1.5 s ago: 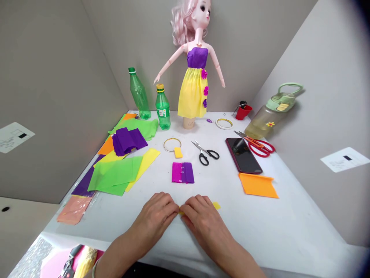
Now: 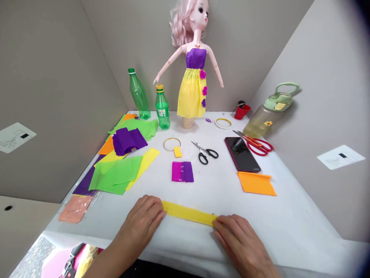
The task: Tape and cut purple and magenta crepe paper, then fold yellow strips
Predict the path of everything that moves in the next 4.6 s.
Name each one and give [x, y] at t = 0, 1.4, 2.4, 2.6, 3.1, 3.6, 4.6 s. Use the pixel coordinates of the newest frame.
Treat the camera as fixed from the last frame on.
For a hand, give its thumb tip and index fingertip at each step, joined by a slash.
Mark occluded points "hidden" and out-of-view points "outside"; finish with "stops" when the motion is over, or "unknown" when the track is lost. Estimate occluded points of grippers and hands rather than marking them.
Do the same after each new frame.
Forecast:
left hand: [163, 211]/[165, 214] [194, 246]/[200, 225] [158, 235]/[160, 209] [169, 226]/[175, 213] [188, 216]/[190, 221] [181, 213]/[182, 215] [180, 209]/[177, 213]
right hand: [220, 230]/[213, 225] [269, 250]/[261, 234] [216, 247]/[214, 223] [217, 238]/[213, 221] [207, 229]/[202, 224] [207, 221]/[206, 227] [206, 217]/[211, 226]

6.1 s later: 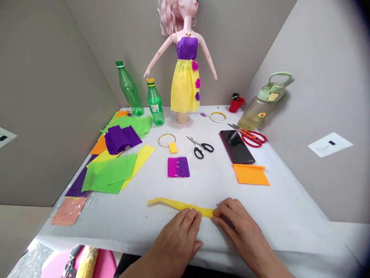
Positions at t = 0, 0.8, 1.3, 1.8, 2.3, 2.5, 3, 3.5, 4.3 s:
left hand: [204, 241]/[202, 215] [208, 263]/[208, 216] [210, 259]/[210, 216] [208, 260]/[209, 215] [208, 261]/[212, 216] [208, 261]/[211, 216] [208, 258]/[212, 217] [209, 256]/[211, 217] [166, 220]/[171, 202]
right hand: [215, 213]/[217, 222] [219, 209]/[222, 218] [220, 247]/[210, 232] [227, 225]/[225, 216] [223, 215]/[222, 221] [222, 214]/[223, 222] [226, 241]/[218, 224] [223, 241]/[214, 224] [216, 231]/[210, 219]

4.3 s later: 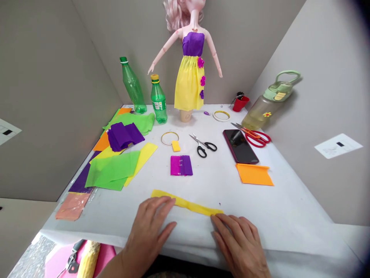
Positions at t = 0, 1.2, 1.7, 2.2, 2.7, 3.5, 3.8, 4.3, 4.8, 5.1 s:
left hand: [169, 218]/[174, 200] [161, 201]/[160, 206] [160, 202]/[164, 205] [166, 210]/[175, 214] [179, 203]/[175, 210] [192, 209]/[177, 208] [163, 210]/[156, 205] [154, 201]/[154, 203] [153, 199]/[150, 202] [153, 198]/[146, 202]
right hand: [219, 230]/[213, 218] [218, 221]/[212, 217] [220, 221]/[212, 217] [220, 221]/[213, 217] [220, 222]/[213, 217] [210, 222]/[203, 209] [218, 224]/[212, 206] [174, 228]/[167, 216] [170, 224]/[165, 208] [164, 228]/[161, 207]

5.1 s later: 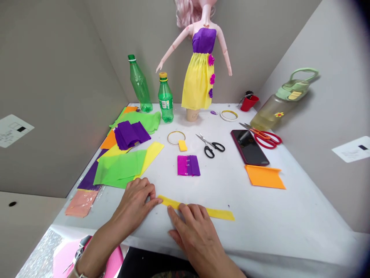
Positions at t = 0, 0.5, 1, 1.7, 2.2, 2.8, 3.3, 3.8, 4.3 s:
long yellow crepe paper strip: [195, 209] [196, 209] [195, 210] [199, 206] [194, 215] [197, 219] [220, 221] [214, 214] [195, 213]
left hand: [161, 197]/[153, 201] [161, 200]/[154, 195] [156, 194]/[158, 187] [164, 203]/[162, 207] [171, 210]/[172, 209] [195, 220]/[191, 197] [202, 225]/[206, 223] [185, 211]/[183, 217] [167, 206]/[162, 219]
right hand: [171, 228]/[168, 207] [170, 226]/[169, 207] [207, 226]/[199, 216] [223, 213]/[217, 202] [182, 218]/[182, 220] [191, 223]/[194, 228] [234, 196]/[233, 200] [238, 198]/[236, 202] [226, 214]/[223, 212]

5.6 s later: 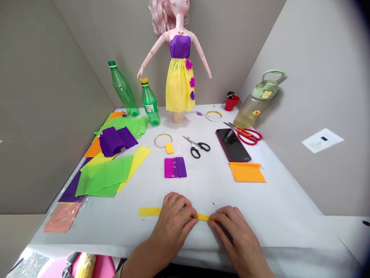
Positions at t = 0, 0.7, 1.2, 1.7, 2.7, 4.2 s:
left hand: [196, 214]/[197, 219] [194, 210]/[195, 214] [194, 210]/[196, 214] [196, 211]/[205, 219] [166, 223]/[168, 217] [173, 211]/[173, 216]
right hand: [213, 222]/[209, 223] [211, 215]/[212, 225] [211, 215]/[213, 225] [222, 217]/[218, 220] [207, 216]/[201, 217] [198, 215]/[196, 215]

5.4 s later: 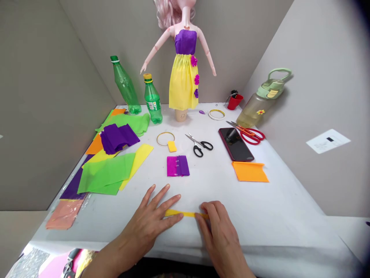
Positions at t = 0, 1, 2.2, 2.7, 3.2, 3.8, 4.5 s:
left hand: [156, 216]/[184, 216] [157, 213]/[181, 215] [146, 207]/[147, 211] [146, 208]/[144, 213] [145, 209]/[166, 213] [144, 210]/[164, 216] [137, 216]/[141, 204]
right hand: [202, 213]/[199, 210] [220, 223]/[212, 207] [190, 220]/[176, 220] [188, 222]/[174, 219] [187, 225]/[169, 212] [187, 224]/[173, 216] [186, 223]/[173, 218]

